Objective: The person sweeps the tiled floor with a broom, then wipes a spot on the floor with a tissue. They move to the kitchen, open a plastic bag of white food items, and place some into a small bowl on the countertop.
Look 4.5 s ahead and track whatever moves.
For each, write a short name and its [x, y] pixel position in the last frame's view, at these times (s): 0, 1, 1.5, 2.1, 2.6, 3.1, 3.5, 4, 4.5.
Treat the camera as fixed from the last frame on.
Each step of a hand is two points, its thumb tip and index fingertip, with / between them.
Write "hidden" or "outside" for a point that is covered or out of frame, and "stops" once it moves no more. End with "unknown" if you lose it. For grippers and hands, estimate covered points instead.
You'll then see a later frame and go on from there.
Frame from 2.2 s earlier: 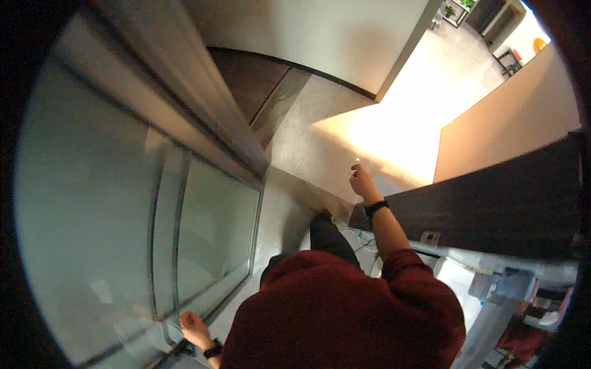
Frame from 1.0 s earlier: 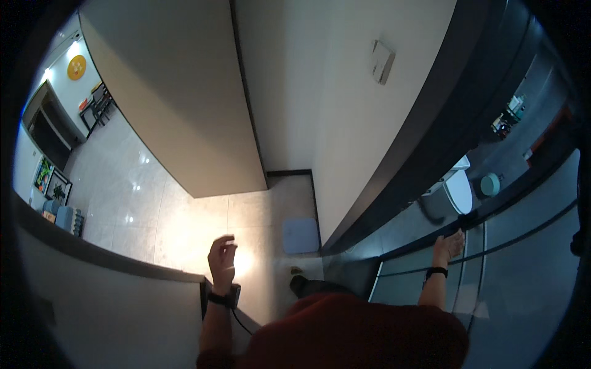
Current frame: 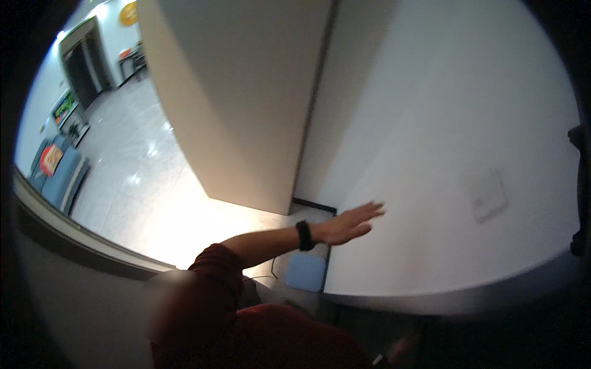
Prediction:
left hand: [366, 227]/[377, 209] [121, 179]/[122, 179] [110, 177]/[111, 179] [147, 77]/[148, 76] [157, 87]/[157, 88] [211, 45]/[212, 45] [232, 45]/[230, 47] [268, 44]/[267, 45] [304, 43]/[312, 42]
right hand: [407, 326]/[415, 325] [192, 173]/[196, 171] [142, 145]/[142, 144] [197, 137]/[199, 141] [214, 86]/[219, 87] [204, 95]/[203, 98] [238, 79]/[238, 82] [271, 61]/[268, 65] [306, 37]/[312, 41]

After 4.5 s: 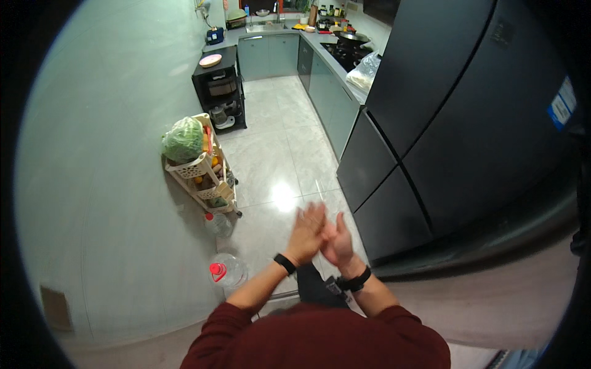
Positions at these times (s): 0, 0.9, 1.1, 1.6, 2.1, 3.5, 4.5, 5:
large clear plastic carrier bag: [364, 72] [364, 72] [364, 72] [370, 78] [370, 84] [379, 85] stops
zip bag of large white buns: [358, 80] [358, 80] [358, 80] [358, 80] [360, 83] [362, 51] [340, 54] [343, 55]
left hand: [324, 233]/[318, 206] [269, 90]/[274, 96] [287, 74]/[291, 78] [339, 57]/[343, 57] [354, 80]/[354, 80] [358, 47]/[364, 55] [331, 49]/[340, 59] [334, 49]/[343, 60]
right hand: [341, 214]/[311, 207] [329, 96]/[341, 91] [342, 84]/[355, 81] [366, 78]/[367, 80] [368, 93]/[376, 98] [366, 53]/[373, 58] [375, 89]/[383, 91] [369, 82]/[369, 82]

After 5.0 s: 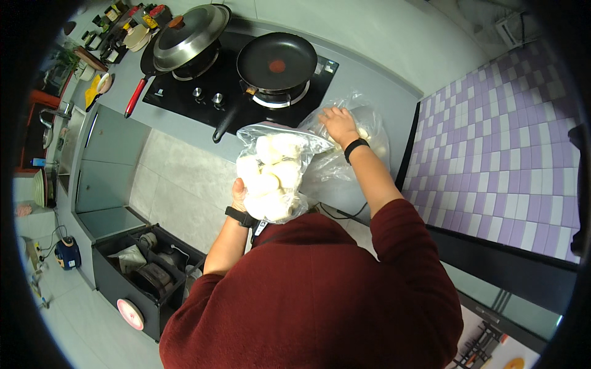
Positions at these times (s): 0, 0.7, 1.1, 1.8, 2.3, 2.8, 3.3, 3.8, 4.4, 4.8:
zip bag of large white buns: [273, 173] [319, 126] [339, 138] [330, 139] stops
zip bag of small white buns: [349, 132] [381, 107] [402, 120] [262, 249] [142, 237] [101, 208] [73, 155] [60, 123] [79, 89] [91, 86]
left hand: [237, 180]/[269, 160] [296, 130]/[318, 122] [336, 144]/[328, 137] [253, 212]/[262, 220] [160, 234]/[163, 236] [115, 208]/[117, 210] [82, 162]/[83, 163] [67, 128]/[67, 131] [91, 94]/[91, 94] [109, 83]/[110, 82]
right hand: [326, 123]/[322, 117] [408, 96]/[405, 99] [426, 98]/[419, 101] [256, 226]/[263, 222] [161, 244]/[165, 235] [115, 208]/[117, 202] [81, 158]/[83, 156] [69, 124]/[70, 125] [86, 83]/[87, 83] [99, 78]/[99, 80]

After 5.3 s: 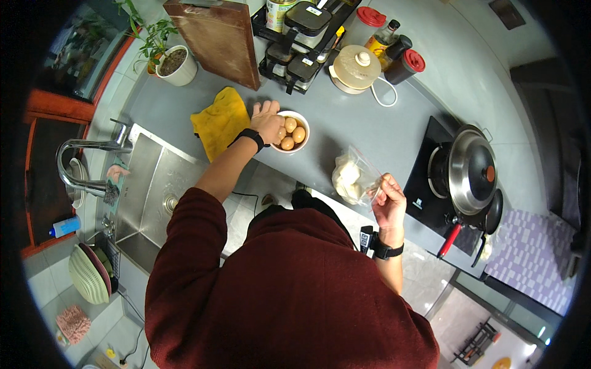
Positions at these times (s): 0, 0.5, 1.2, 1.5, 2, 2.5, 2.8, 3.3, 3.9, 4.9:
zip bag of small white buns: [353, 178] [351, 175] [329, 171] [323, 170] [323, 170] [323, 168] [324, 169] [318, 159] [344, 141] [362, 138]
brown boiled egg: [281, 132] [260, 115] [117, 293] [102, 285] [88, 266] [96, 222] [101, 203] [107, 198] [112, 199] [131, 196]
left hand: [276, 139]/[280, 127] [265, 123]/[262, 111] [111, 321]/[118, 288] [96, 296]/[106, 280] [84, 279]/[89, 261] [87, 234]/[104, 205] [92, 217]/[106, 187] [99, 211]/[109, 185] [105, 213]/[112, 187] [124, 211]/[128, 182]
right hand: [386, 180]/[384, 183] [385, 178]/[383, 178] [381, 157]/[383, 165] [380, 158]/[384, 170] [381, 155]/[384, 168] [381, 152]/[384, 163] [381, 151]/[385, 163] [391, 145]/[389, 153] [392, 125]/[390, 134] [397, 128]/[395, 128]

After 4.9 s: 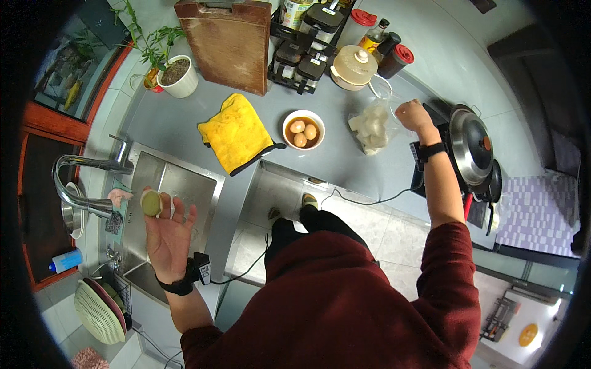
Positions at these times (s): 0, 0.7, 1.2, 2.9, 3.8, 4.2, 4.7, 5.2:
zip bag of small white buns: [373, 127] [374, 126] [348, 101] [332, 120] stops
brown boiled egg: [151, 203] [160, 206] [168, 211] hidden hidden hidden hidden hidden
dish rack drawer: [314, 180] [314, 180] [314, 180] [314, 180] [312, 205] stops
left hand: [144, 221]/[146, 188] [152, 225]/[154, 191] [160, 228]/[160, 196] [231, 320]/[262, 318] [194, 276]/[205, 267] [195, 283]/[203, 274] [197, 288]/[204, 278] [198, 281]/[204, 273]
right hand: [401, 115]/[398, 115] [400, 111]/[389, 106] [370, 93]/[357, 85] [323, 193]/[321, 188] [306, 217]/[307, 217] [302, 203]/[300, 200] [297, 178]/[295, 169] [296, 169]/[295, 163]

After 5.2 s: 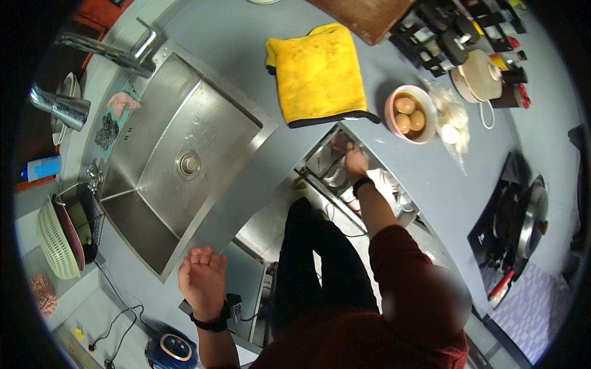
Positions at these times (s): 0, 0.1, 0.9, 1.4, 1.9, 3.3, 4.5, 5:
zip bag of small white buns: [451, 122] [451, 122] [451, 122] [450, 119] [426, 126] [402, 131] [393, 143] [363, 157]
pink bowl of braised eggs: [411, 114] [411, 114] [407, 115] [399, 111] [367, 87] [337, 51] stops
small pink scalloped bowl: [343, 144] [338, 155] [440, 181] [459, 184] stops
left hand: [184, 259]/[197, 251] [184, 254]/[197, 245] [387, 137]/[377, 121] [382, 125]/[379, 107] [350, 98]/[350, 89] [393, 152]/[401, 108] [381, 153]/[384, 128] [355, 166]/[369, 144]
right hand: [355, 151]/[356, 143] [346, 167]/[348, 162] [432, 203]/[441, 195] [439, 163]/[463, 127] [383, 182]/[403, 149] [491, 139]/[495, 126] [430, 171]/[427, 165] [403, 203]/[400, 190]

